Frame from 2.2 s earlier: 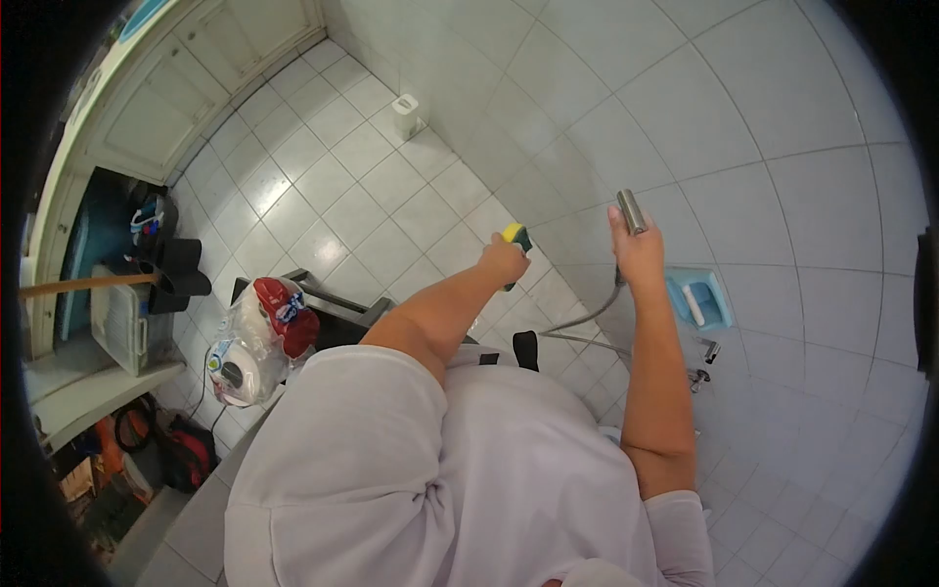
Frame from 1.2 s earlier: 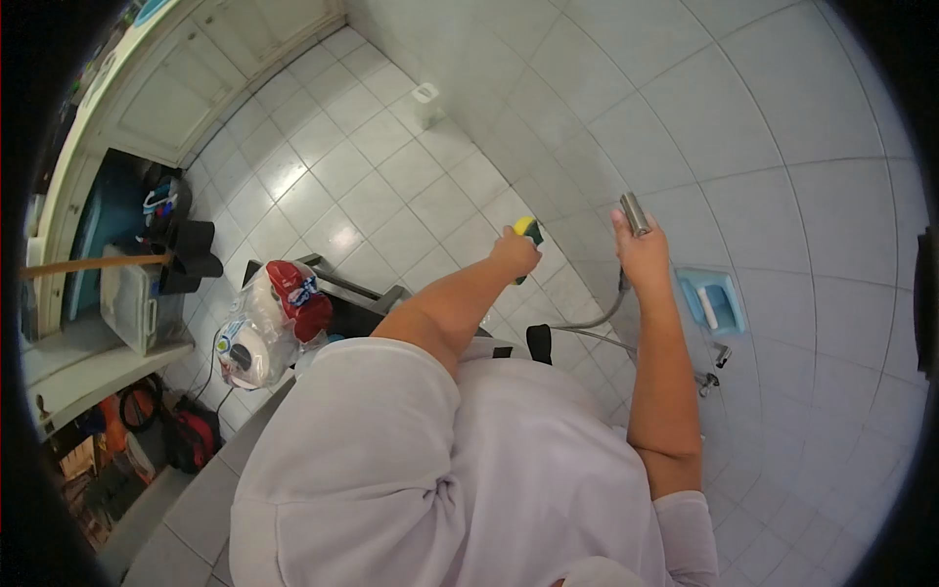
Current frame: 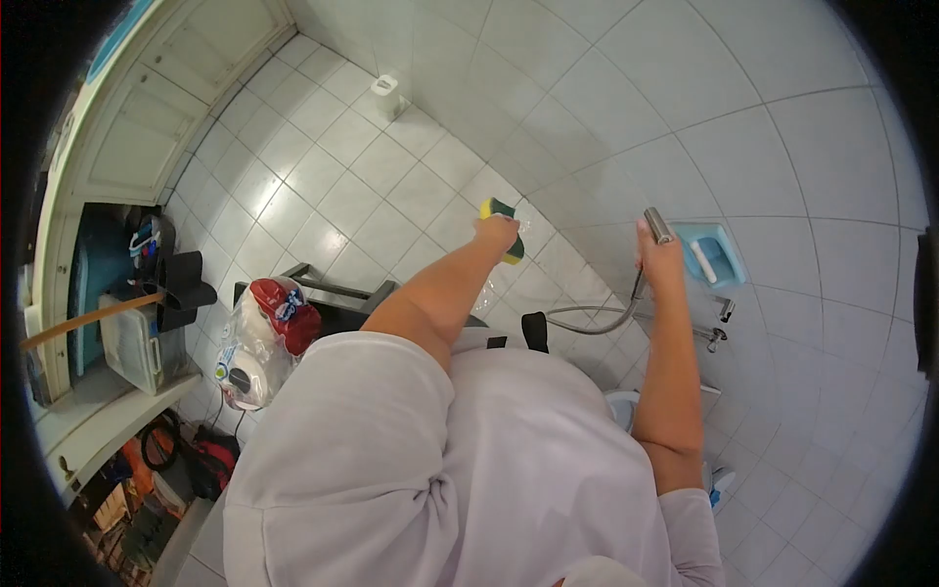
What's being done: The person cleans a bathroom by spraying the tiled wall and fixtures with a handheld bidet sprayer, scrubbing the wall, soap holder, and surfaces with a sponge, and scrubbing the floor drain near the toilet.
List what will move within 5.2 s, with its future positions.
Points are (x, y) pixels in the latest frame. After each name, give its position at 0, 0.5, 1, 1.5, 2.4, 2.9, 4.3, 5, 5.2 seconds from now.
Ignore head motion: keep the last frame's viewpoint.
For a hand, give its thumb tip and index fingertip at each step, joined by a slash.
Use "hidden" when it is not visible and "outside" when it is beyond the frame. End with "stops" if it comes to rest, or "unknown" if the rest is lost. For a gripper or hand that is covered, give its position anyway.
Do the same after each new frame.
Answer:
yellow and green sponge: (500, 216) (501, 217) (500, 217) (497, 218) (517, 218) (629, 244) (643, 253) (611, 236) (613, 233)
metal bidet sprayer with hose: (657, 227) (646, 238) (642, 234) (641, 223) (809, 301) (815, 311) (830, 339) (905, 381) hidden
left hand: (519, 221)/(514, 226) (521, 220)/(512, 224) (518, 222)/(510, 228) (513, 225)/(505, 226) (532, 222)/(526, 226) (622, 288)/(629, 257) (641, 279)/(633, 264) (616, 260)/(604, 248) (618, 259)/(606, 245)
right hand: (637, 216)/(641, 232) (624, 230)/(630, 246) (620, 228)/(628, 239) (618, 215)/(623, 227) (803, 275)/(791, 284) (813, 293)/(801, 292) (831, 320)/(816, 332) (909, 361)/(893, 365) unknown

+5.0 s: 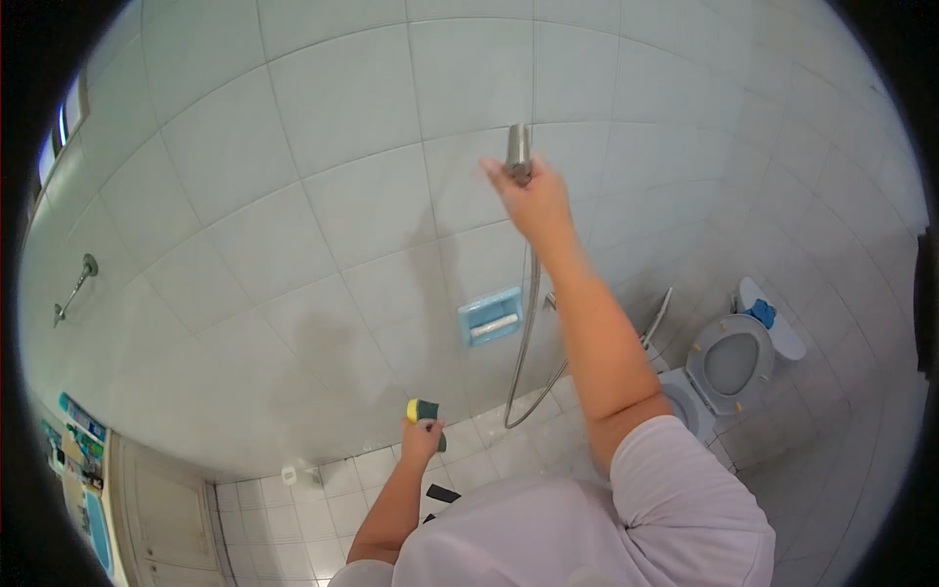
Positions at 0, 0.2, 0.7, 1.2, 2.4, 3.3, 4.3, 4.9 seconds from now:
yellow and green sponge: (424, 414) (422, 412) (435, 387) (437, 350) (446, 364) (434, 380) (434, 415) (427, 413)
metal bidet sprayer with hose: (518, 153) (538, 116) (527, 50) outside outside outside (613, 92) (646, 183)
left hand: (441, 419)/(434, 421) (440, 417)/(432, 419) (450, 398)/(445, 397) (456, 364)/(448, 363) (463, 374)/(458, 373) (448, 395)/(443, 387) (445, 418)/(442, 421) (442, 413)/(438, 414)
right hand: (485, 165)/(508, 177) (509, 120)/(529, 137) (495, 60)/(526, 77) outside/(423, 6) outside outside (588, 92)/(606, 109) (621, 185)/(635, 198)

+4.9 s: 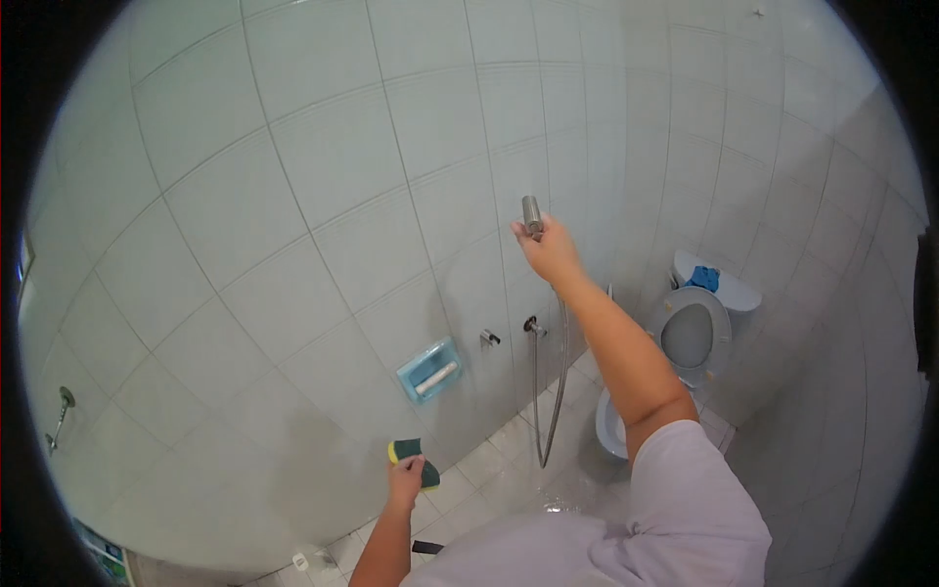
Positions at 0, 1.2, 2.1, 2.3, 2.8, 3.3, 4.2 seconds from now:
yellow and green sponge: (411, 456) (411, 477) (411, 476) (408, 477) (395, 490) (396, 498) (387, 507)
metal bidet sprayer with hose: (531, 217) (494, 380) (507, 416) (490, 437) (481, 447) (461, 477) (507, 419)
left hand: (423, 452)/(420, 455) (419, 471)/(420, 477) (420, 471)/(420, 477) (417, 471)/(414, 477) (401, 483)/(403, 489) (405, 493)/(405, 497) (394, 498)/(395, 504)
right hand: (510, 226)/(526, 232) (485, 382)/(495, 379) (498, 421)/(507, 416) (486, 454)/(492, 446) (477, 459)/(484, 456) (462, 485)/(470, 478) (499, 426)/(509, 424)

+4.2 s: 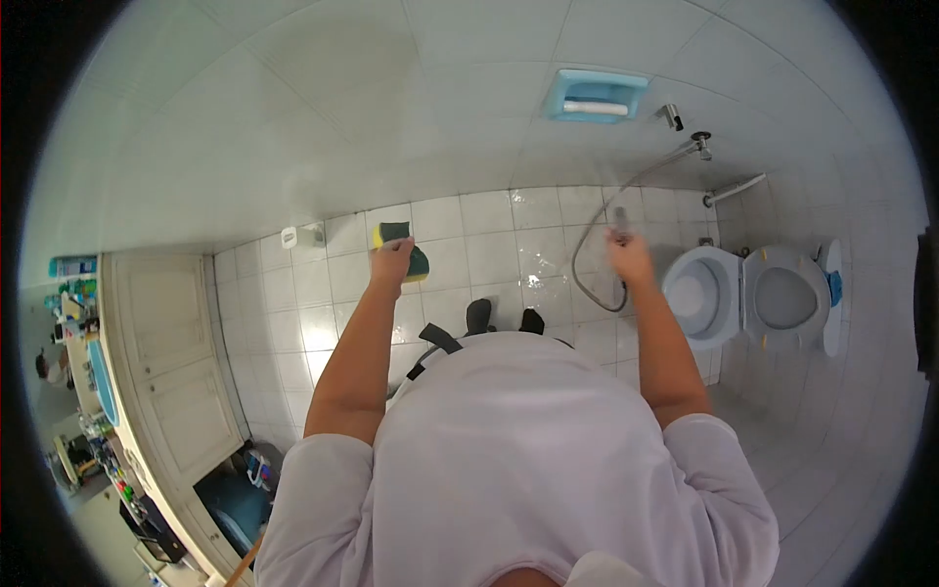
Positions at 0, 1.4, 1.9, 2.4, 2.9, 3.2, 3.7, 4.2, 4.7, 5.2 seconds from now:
yellow and green sponge: (396, 239) (659, 79) (587, 59) (664, 93) (588, 107) (605, 105) (615, 142) (597, 103) (588, 102) (619, 136)
metal bidet sprayer with hose: (619, 226) (739, 251) (746, 230) (737, 187) (756, 185) (745, 189) (748, 191) (731, 200) stops
left hand: (411, 233)/(409, 239) (635, 87)/(653, 71) (570, 73)/(585, 55) (645, 99)/(665, 89) (582, 122)/(591, 96) (592, 120)/(592, 99) (620, 151)/(601, 141) (602, 119)/(599, 103) (580, 115)/(576, 99) (620, 135)/(611, 125)
right hand: (605, 227)/(614, 232) (720, 251)/(725, 256) (725, 229)/(731, 234) (716, 186)/(718, 190) (736, 184)/(739, 186) (727, 193)/(731, 195) (730, 195)/(732, 197) (715, 207)/(718, 211) stops

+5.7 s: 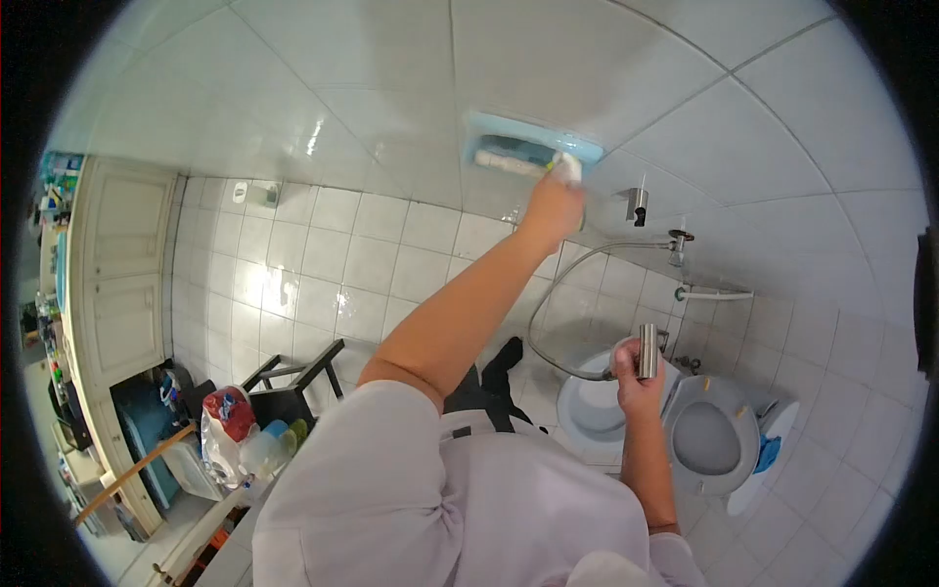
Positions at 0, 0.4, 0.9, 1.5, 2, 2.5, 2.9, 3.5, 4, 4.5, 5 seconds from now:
yellow and green sponge: (566, 172) (504, 197) (455, 133) (513, 182) (515, 160) (391, 254) (334, 318) (354, 299) (356, 295) (361, 293) (366, 292)
metal bidet sprayer with hose: (647, 352) (641, 338) (645, 345) (652, 347) (634, 337) (657, 306) (643, 291) (559, 262) (547, 277) (533, 300) (589, 292)
left hand: (579, 170)/(576, 160) (503, 225)/(505, 207) (468, 166)/(453, 144) (499, 165)/(506, 151) (512, 169)/(516, 157) (384, 251)/(387, 240) (322, 311)/(323, 301) (342, 299)/(342, 281) (347, 293)/(345, 274) (351, 292)/(351, 270) (357, 288)/(358, 269)
right hand: (615, 349)/(624, 350) (607, 339)/(616, 340) (612, 343)/(621, 344) (621, 346)/(628, 347) (601, 336)/(610, 337) (619, 307)/(631, 310) (607, 289)/(617, 294) (524, 273)/(543, 270) (518, 287)/(537, 284) (512, 313)/(531, 303) (561, 298)/(573, 293)

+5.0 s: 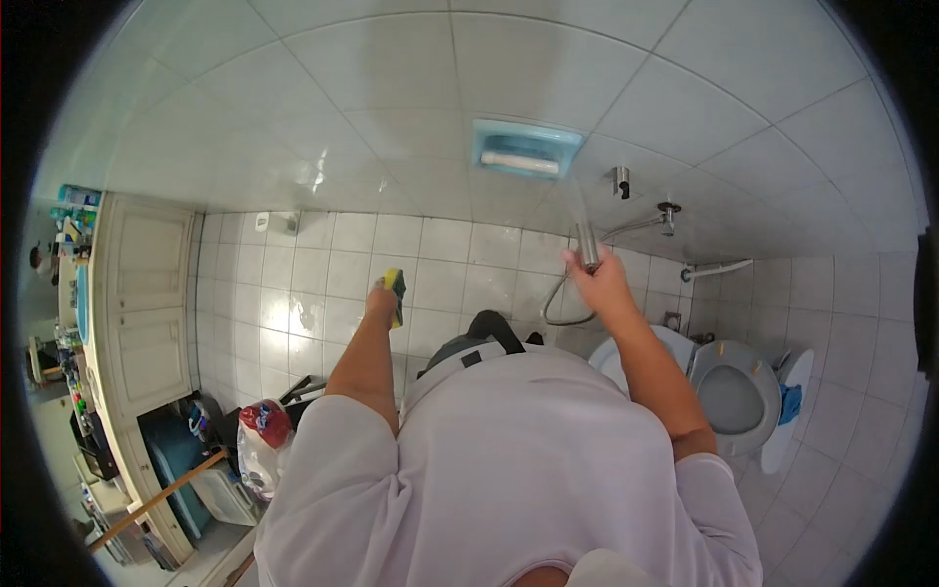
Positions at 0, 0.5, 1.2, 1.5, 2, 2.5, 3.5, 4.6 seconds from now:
yellow and green sponge: (395, 292) (396, 284) (400, 288) (401, 286) (394, 282) (419, 260) (412, 253) (713, 284)
metal bidet sprayer with hose: (587, 247) (594, 241) (583, 280) (566, 270) (634, 282) (767, 303) (875, 251) hidden
left hand: (386, 288)/(385, 272) (388, 282)/(385, 264) (392, 286)/(390, 269) (395, 287)/(393, 266) (388, 280)/(389, 262) (415, 255)/(416, 238) (418, 242)/(419, 233) (694, 305)/(714, 295)
right hand: (564, 252)/(575, 251) (569, 246)/(580, 249) (568, 289)/(581, 286) (548, 282)/(564, 278) (613, 285)/(622, 287) (754, 281)/(746, 284) (873, 237)/(855, 243) unknown

